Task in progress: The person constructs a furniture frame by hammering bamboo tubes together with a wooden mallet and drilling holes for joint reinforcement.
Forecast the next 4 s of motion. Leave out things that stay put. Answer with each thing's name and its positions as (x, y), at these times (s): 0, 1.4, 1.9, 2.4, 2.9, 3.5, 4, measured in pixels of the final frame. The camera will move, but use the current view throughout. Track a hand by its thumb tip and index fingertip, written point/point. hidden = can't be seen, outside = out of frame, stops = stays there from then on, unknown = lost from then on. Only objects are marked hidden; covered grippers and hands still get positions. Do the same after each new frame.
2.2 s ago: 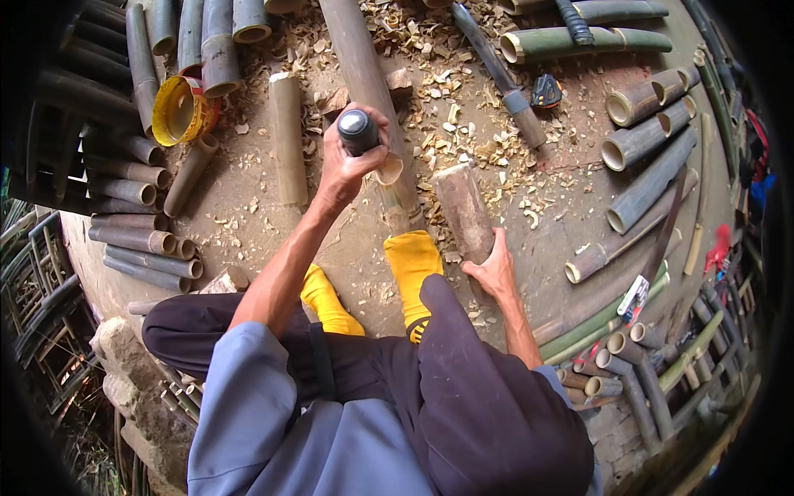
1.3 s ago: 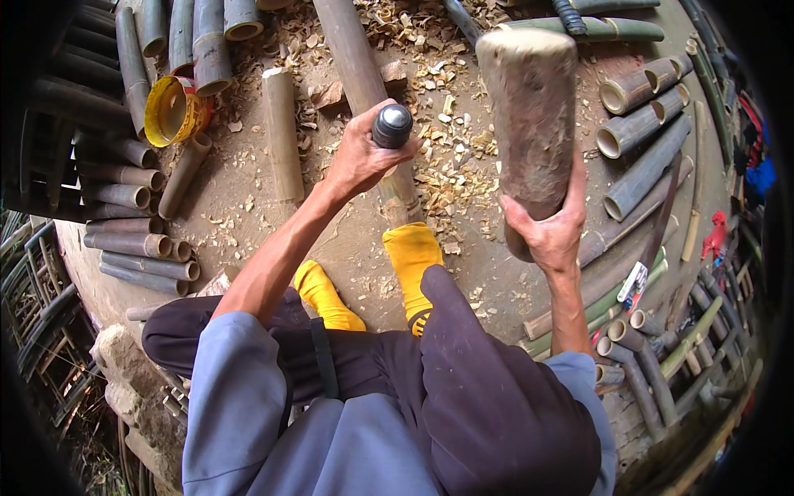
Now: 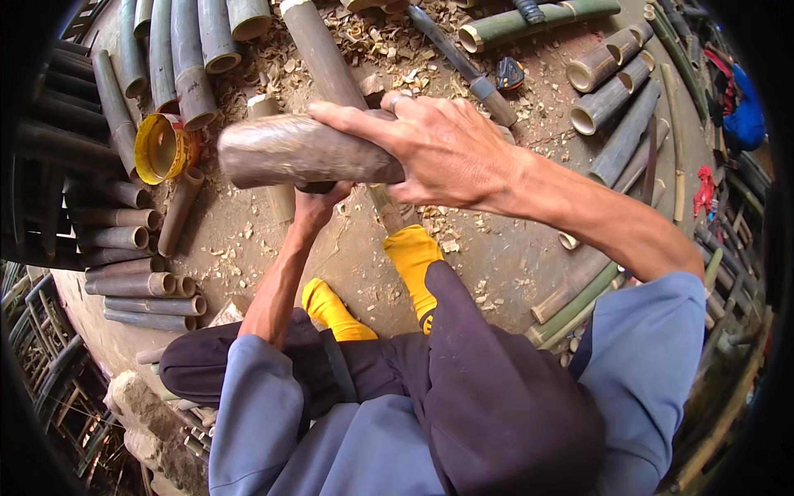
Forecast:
thick wooden mallet: (320, 151) (368, 98) (329, 136) (321, 125) (350, 139) (447, 174) (487, 181)
black-handled chisel: (318, 187) (345, 168) (332, 176) (337, 175) (337, 193) (334, 183) (332, 175)
left hand: (355, 172)/(344, 155) (369, 172)/(360, 158) (367, 157)/(336, 140) (370, 168)/(352, 149) (359, 174)/(344, 162) (446, 157)/(436, 139) (353, 159)/(334, 154)
right hand: (391, 182)/(325, 111) (432, 151)/(405, 53) (411, 173)/(353, 93) (414, 177)/(364, 94) (432, 193)/(393, 101) (482, 237)/(492, 147) (491, 243)/(520, 157)

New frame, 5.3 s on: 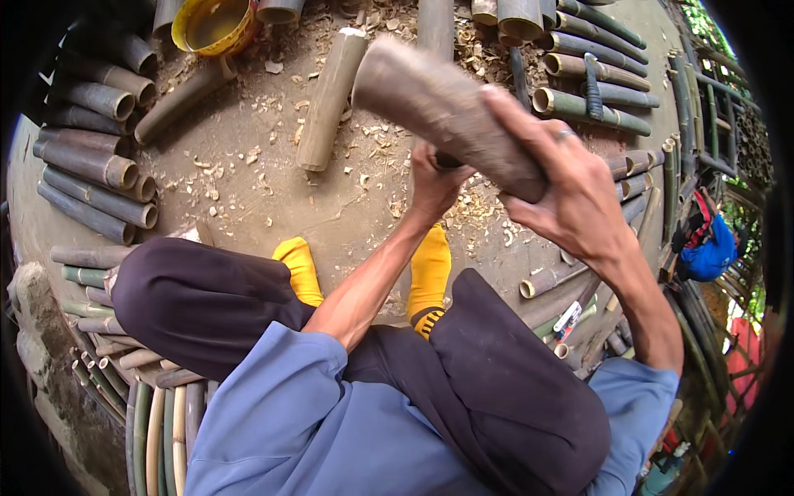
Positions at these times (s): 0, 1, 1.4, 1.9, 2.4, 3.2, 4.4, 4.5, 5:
thick wooden mallet: (452, 119) (575, 169) (545, 194) (551, 174) (555, 181) (509, 257) stops
black-handled chisel: (447, 161) (495, 165) (413, 133) (505, 169) (500, 180) (525, 232) (565, 203) stops
long notched brown bamboo tube: (435, 43) (435, 43) (435, 43) (435, 43) (435, 43) (435, 43) (458, 142) (464, 144) (596, 288)
left hand: (483, 153)/(464, 131) (515, 165)/(504, 149) (446, 130)/(431, 123) (513, 178)/(512, 170) (511, 194)/(518, 175) (508, 287)/(556, 281) (468, 148)/(444, 125) (477, 143)/(462, 125) (490, 156)/(537, 151)
right hand: (519, 203)/(506, 97) (549, 230)/(614, 168) (531, 242)/(574, 175) (544, 227)/(588, 155) (532, 235)/(594, 173) (532, 228)/(528, 211) (634, 386)/(644, 377) (653, 396)/(663, 387) (583, 427)/(639, 372)

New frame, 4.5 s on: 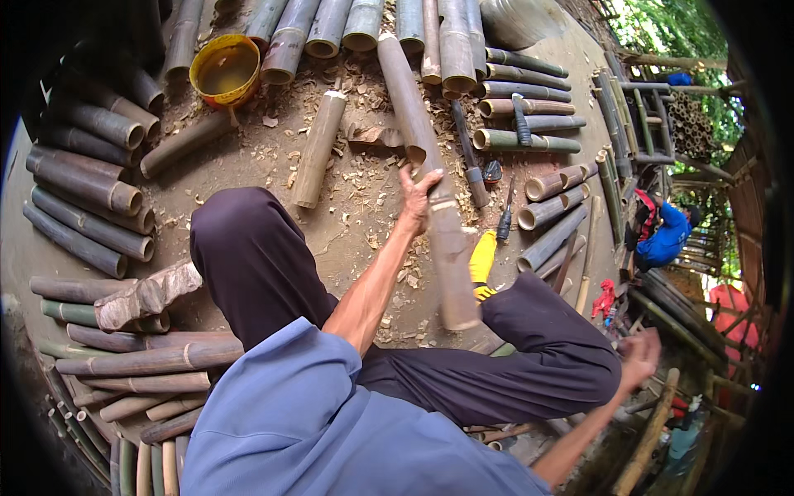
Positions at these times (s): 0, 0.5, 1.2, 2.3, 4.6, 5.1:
long notched brown bamboo tube: (426, 161) (512, 200) (487, 146) (461, 158) (524, 189) (306, 140)
left hand: (431, 171)/(416, 162) (444, 172)/(477, 166) (518, 184)/(490, 136) (478, 173)/(462, 132) (561, 264)/(576, 190) (260, 180)/(282, 131)
right hand: (638, 338)/(645, 328) (579, 351)/(605, 294) (419, 242)/(458, 216) (409, 255)/(441, 230) (724, 251)/(729, 224) (469, 173)/(470, 155)

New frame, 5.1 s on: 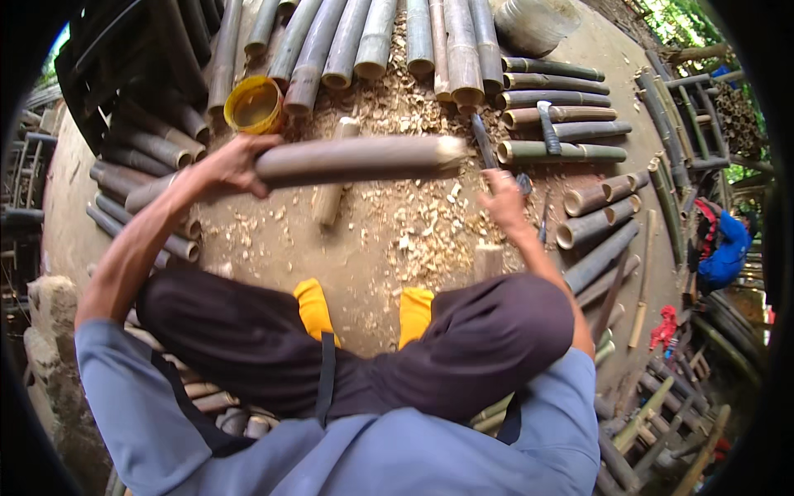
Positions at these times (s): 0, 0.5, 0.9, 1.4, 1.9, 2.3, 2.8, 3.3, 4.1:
long notched brown bamboo tube: (304, 164) (283, 206) (290, 234) (318, 206) (447, 165) (444, 156) (307, 171) (274, 186) (287, 178)
small reddish notched wood block: (398, 168) (406, 179) (402, 186) stops
rough pale wooden log: (181, 292) (181, 292) (181, 292) (181, 292) (225, 282) (358, 220) (390, 211) stops
machete with grey handle: (484, 146) (484, 146) (484, 146) (484, 146) (484, 146) (484, 146) (484, 146) (481, 171) (419, 181)
left hand: (260, 197)/(280, 157) (250, 233)/(257, 202) (285, 252)/(293, 214) (247, 275)/(235, 237) (236, 305)/(227, 261) (372, 242)/(364, 197) (233, 107)/(253, 96) (203, 164)/(216, 152) (206, 148)/(203, 120)
right hand: (481, 188)/(481, 170) (410, 210)/(424, 195) (415, 253)/(436, 221) (435, 300)/(439, 273) (476, 305)/(496, 276) (463, 306)/(483, 278) (451, 236)/(469, 201) (479, 204)/(496, 182) (419, 234)/(432, 225)

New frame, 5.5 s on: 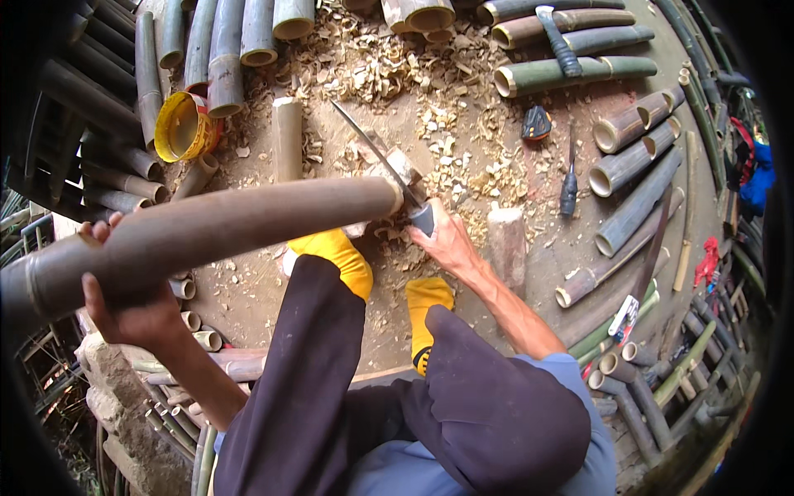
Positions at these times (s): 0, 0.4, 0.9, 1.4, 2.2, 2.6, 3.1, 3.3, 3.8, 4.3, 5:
long notched brown bamboo tube: (205, 231) (208, 244) (209, 247) (206, 249) (202, 251) (204, 261) (201, 257) (207, 258) (200, 264) (211, 259) (210, 258)
machete with grey handle: (388, 171) (370, 166) (376, 169) (383, 161) (382, 161) (381, 167) (370, 164) (402, 139) (382, 155) stops
left hand: (84, 287)/(90, 223) (83, 319)/(76, 236) (76, 315)/(75, 256) (86, 351)/(65, 279) (78, 333)/(68, 281) (89, 363)/(65, 294) (72, 334)/(69, 278) (79, 345)/(71, 291) (89, 344)/(80, 297) (98, 348)/(86, 291) (92, 352)/(77, 279)

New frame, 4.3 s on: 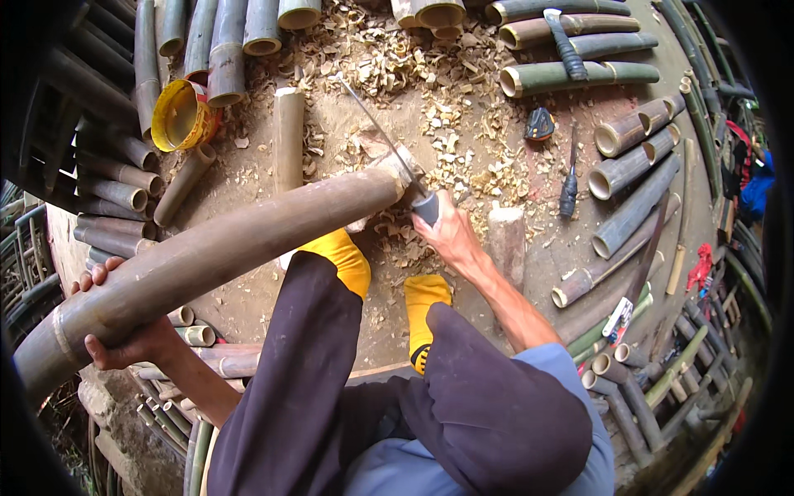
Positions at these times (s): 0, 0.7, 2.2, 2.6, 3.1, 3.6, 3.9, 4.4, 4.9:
long notched brown bamboo tube: (208, 253) (207, 251) (208, 267) (220, 257) (263, 221) (342, 191) (380, 151) (256, 247) (129, 332)
machete with grey handle: (392, 150) (389, 151) (428, 130) (418, 197) (626, 160) (623, 208) stops
left hand: (93, 345)/(79, 285) (87, 350)/(70, 273) (86, 379)/(60, 306) (88, 372)/(62, 303) (134, 299)/(149, 268) (223, 227)/(271, 177) (233, 210)/(296, 155) (162, 285)/(188, 225) (95, 323)/(102, 310)
right hand: (412, 217)/(428, 203) (413, 222)/(429, 208) (414, 225)/(427, 210) (412, 230)/(424, 219) (611, 171)/(624, 170) (723, 150)/(668, 83) unknown

